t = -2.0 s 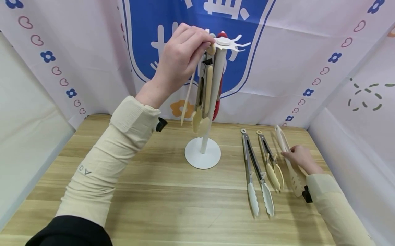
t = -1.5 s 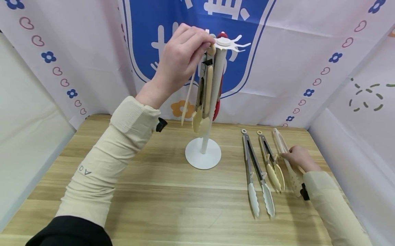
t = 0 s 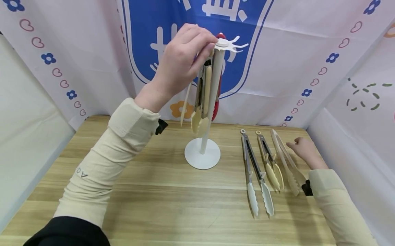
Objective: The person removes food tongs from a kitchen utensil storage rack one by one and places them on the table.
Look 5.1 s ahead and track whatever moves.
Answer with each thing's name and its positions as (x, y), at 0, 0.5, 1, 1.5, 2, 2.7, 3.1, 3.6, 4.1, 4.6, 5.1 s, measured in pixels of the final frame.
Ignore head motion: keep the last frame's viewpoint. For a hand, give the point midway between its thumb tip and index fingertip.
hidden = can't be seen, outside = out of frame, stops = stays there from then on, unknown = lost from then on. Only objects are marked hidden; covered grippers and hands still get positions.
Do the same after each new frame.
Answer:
left hand: (210, 45) (231, 52) (232, 53) (233, 53) (232, 55) (224, 58) (220, 58) (213, 59) (209, 59) (212, 61) (212, 61)
right hand: (286, 142) (279, 139) (269, 133) (260, 124) (256, 119) (254, 110) (250, 105) (245, 100) (236, 99) (227, 100) (222, 100)

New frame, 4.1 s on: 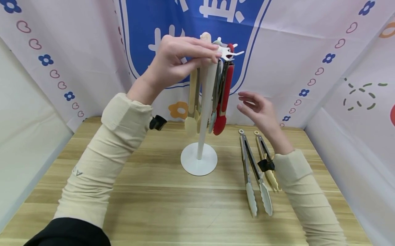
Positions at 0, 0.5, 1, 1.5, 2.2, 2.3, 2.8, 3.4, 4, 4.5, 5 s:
red silicone tongs: (225, 92) (225, 92) (225, 92) (225, 91) (226, 91) (226, 91) (230, 88) (237, 91) (248, 97) (259, 102) (271, 110)
right hand: (234, 99) (225, 100) (220, 100) (216, 102) (217, 102) (217, 102) (220, 99) (227, 100) (237, 106) (249, 110) (263, 116)

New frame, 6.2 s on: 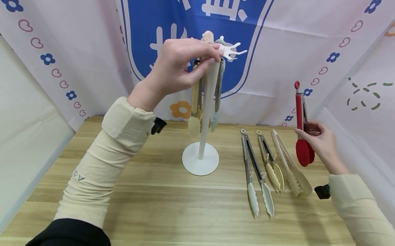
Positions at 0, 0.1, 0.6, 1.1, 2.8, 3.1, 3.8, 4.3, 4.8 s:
red silicone tongs: (302, 124) (304, 126) (311, 133) (310, 142) (300, 159) stops
right hand: (296, 126) (298, 128) (305, 134) (303, 141) (293, 161) (292, 161) (294, 162) (293, 161) (294, 153)

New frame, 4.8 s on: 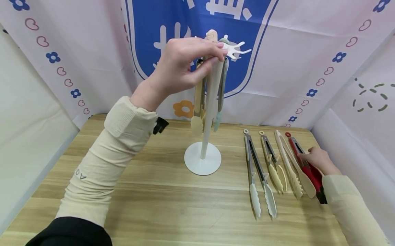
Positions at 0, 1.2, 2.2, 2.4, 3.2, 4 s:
left hand: (215, 59) (215, 60) (215, 59) (215, 60) (214, 59) (188, 52)
right hand: (297, 154) (272, 117) (256, 89) (254, 81) (242, 46) (225, 51)

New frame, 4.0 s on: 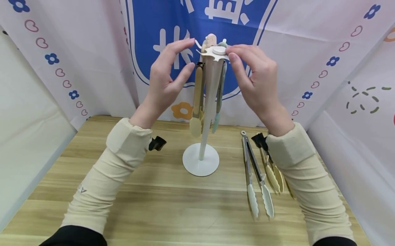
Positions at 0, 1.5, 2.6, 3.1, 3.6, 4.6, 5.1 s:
cream-handled steel tongs: (197, 94) (197, 94) (199, 93) (197, 91) (194, 87) (179, 92) (172, 103)
left hand: (188, 55) (191, 101) (192, 107) (190, 105) (187, 102) (176, 108) (169, 120)

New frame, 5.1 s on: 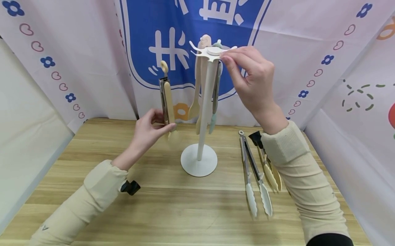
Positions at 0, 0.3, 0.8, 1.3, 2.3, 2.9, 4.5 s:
cream-handled steel tongs: (167, 104) (163, 113) (156, 129) (154, 144) (153, 160) (156, 162) (156, 162)
left hand: (165, 121) (160, 127) (152, 138) (149, 149) (149, 160) (153, 162) (167, 130)

